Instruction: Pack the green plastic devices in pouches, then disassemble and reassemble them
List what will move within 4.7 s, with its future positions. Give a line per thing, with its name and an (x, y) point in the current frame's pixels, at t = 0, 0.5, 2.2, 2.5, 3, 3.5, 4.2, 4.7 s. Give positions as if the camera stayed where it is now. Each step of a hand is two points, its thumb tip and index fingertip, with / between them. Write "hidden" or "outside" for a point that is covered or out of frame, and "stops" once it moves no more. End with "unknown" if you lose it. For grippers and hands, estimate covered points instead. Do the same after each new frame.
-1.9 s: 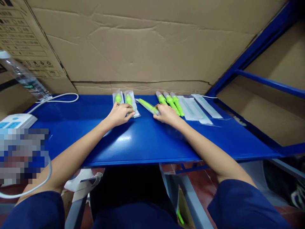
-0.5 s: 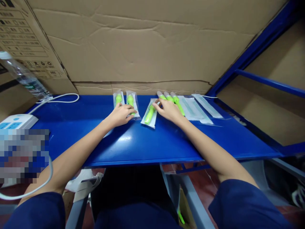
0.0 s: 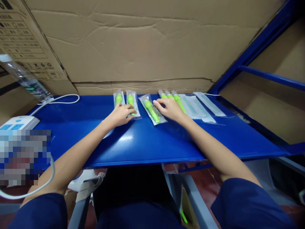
green device in clear pouch: (152, 110) (145, 105) stops
clear pouch with white insert: (190, 107) (190, 107) (194, 96) (180, 90) (156, 103) (141, 94) (131, 90) (128, 89)
green device with clear cap: (164, 97) (164, 97) (164, 97) (164, 97) (162, 101) (161, 103) (164, 114) (166, 116)
left hand: (133, 115)/(136, 114) (134, 116)/(136, 114) (134, 116)/(136, 114) (134, 116)/(136, 114) (137, 112)/(136, 114) (140, 107)/(137, 110) (135, 101)/(129, 105) (131, 97)/(127, 103)
right hand: (153, 103)/(153, 109) (147, 119)/(143, 106) (190, 92)/(195, 89) (176, 87)/(178, 90) (155, 97)/(155, 102) (155, 100)/(153, 98) (159, 105)/(162, 99) (159, 109)/(162, 101)

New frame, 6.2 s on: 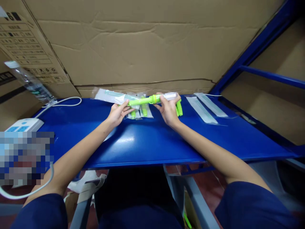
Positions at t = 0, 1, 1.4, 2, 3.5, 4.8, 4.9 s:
clear pouch with white insert: (115, 97) (118, 91) (119, 95) (124, 97) (134, 94) (127, 95) (128, 94)
green device with clear cap: (152, 99) (131, 103) (132, 100) (133, 101) (136, 98) (129, 97) (130, 96)
left hand: (129, 100)/(127, 102) (133, 100)/(131, 102) (129, 95)/(127, 99) (136, 103)/(133, 102) (144, 114)/(142, 108) (139, 110)/(136, 107) (141, 111)/(137, 106)
right hand: (160, 95)/(167, 94) (144, 119)/(149, 118) (147, 112)/(150, 113) (144, 115)/(151, 117) (140, 122)/(142, 106) (144, 114)/(145, 114) (145, 113)/(145, 115)

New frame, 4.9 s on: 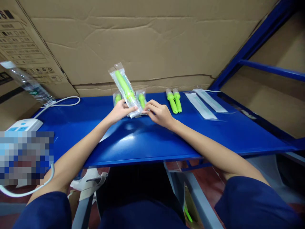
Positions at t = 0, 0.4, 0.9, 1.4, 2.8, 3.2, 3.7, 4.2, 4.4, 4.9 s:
clear pouch with white insert: (126, 91) (130, 89) (136, 90) (133, 87) (136, 84) (147, 86) (145, 90) (145, 90) (153, 87) (154, 102)
green device with clear cap: (128, 94) (132, 92) (137, 93) (134, 91) (138, 90) (146, 91) (144, 93) (145, 93) (154, 88) (153, 101)
left hand: (139, 108)/(136, 103) (141, 114)/(139, 104) (140, 105)/(139, 109) (144, 116)/(136, 120) (144, 117)/(138, 121) (145, 117)/(137, 120) (144, 113)/(137, 121) (143, 111)/(136, 118) (132, 103)/(127, 110) (112, 97)/(110, 105)
right hand: (143, 110)/(144, 112) (140, 113)/(147, 112) (142, 114)/(139, 113) (142, 113)/(142, 116) (141, 111)/(138, 110) (140, 110)/(138, 105) (141, 109)/(139, 110) (145, 103)/(142, 110) (151, 95)/(154, 99) (153, 104)/(156, 105)

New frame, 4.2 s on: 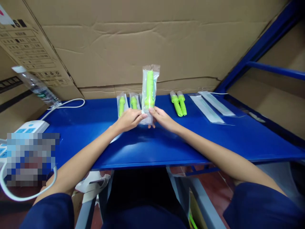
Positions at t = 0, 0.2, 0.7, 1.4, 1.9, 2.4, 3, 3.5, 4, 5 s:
clear pouch with white insert: (150, 93) (158, 90) (158, 105) (173, 107) (183, 110) (172, 110) (184, 116) (162, 111) (157, 106) (157, 106)
green device with clear cap: (150, 96) (159, 92) (158, 104) (170, 105) (179, 110) (169, 109) (187, 114) (162, 110) (156, 105) (156, 105)
left hand: (148, 114)/(140, 121) (137, 106)/(131, 112) (117, 99)/(115, 108) (121, 104)/(118, 111) (120, 104)/(118, 111) (118, 105)/(116, 112) (119, 106)/(117, 113) (120, 106)/(118, 114) stops
right hand: (150, 107)/(147, 113) (156, 98)/(159, 101) (157, 106)/(160, 107) (173, 107)/(176, 108) (184, 105)/(184, 104) (165, 112)/(168, 106) (178, 101)/(181, 97) (155, 101)/(154, 103) (177, 93)/(178, 92) (195, 100)/(193, 97)

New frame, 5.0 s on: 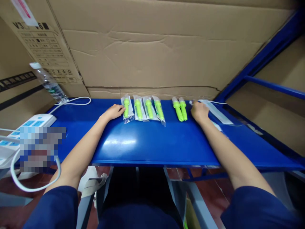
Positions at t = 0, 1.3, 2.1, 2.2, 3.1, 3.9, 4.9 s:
clear pouch with white insert: (210, 118) (147, 112) (148, 111) (148, 112) (132, 113) (130, 113) (123, 115)
green device with clear cap: (177, 108) (177, 108) (173, 113) (172, 114) (175, 116) (174, 102) (158, 109)
left hand: (125, 109)/(122, 114) (131, 102)/(131, 99) (141, 113)/(141, 112) (140, 114)/(143, 110) (140, 120)/(139, 105) (139, 119)/(136, 106) (140, 119)/(139, 108)
right hand: (195, 107)/(193, 104) (176, 105)/(180, 97) (173, 108)/(174, 107) (173, 107)/(175, 108) (169, 106)/(174, 102) (177, 94)/(174, 96) (161, 105)/(162, 101)

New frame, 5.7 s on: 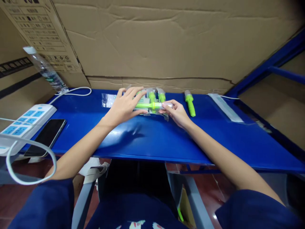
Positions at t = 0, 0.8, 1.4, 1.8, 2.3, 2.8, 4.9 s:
clear pouch with white insert: (126, 102) (130, 102) (131, 100) (133, 100) stops
green device with clear cap: (152, 106) (152, 106) (154, 104) (156, 102) (149, 103) (143, 103) (132, 103)
left hand: (146, 112)/(147, 95) (82, 117)/(68, 113) (143, 110)/(143, 97) (141, 108)/(143, 95) (136, 104)/(141, 99) (139, 105)/(145, 100) (141, 106)/(147, 94)

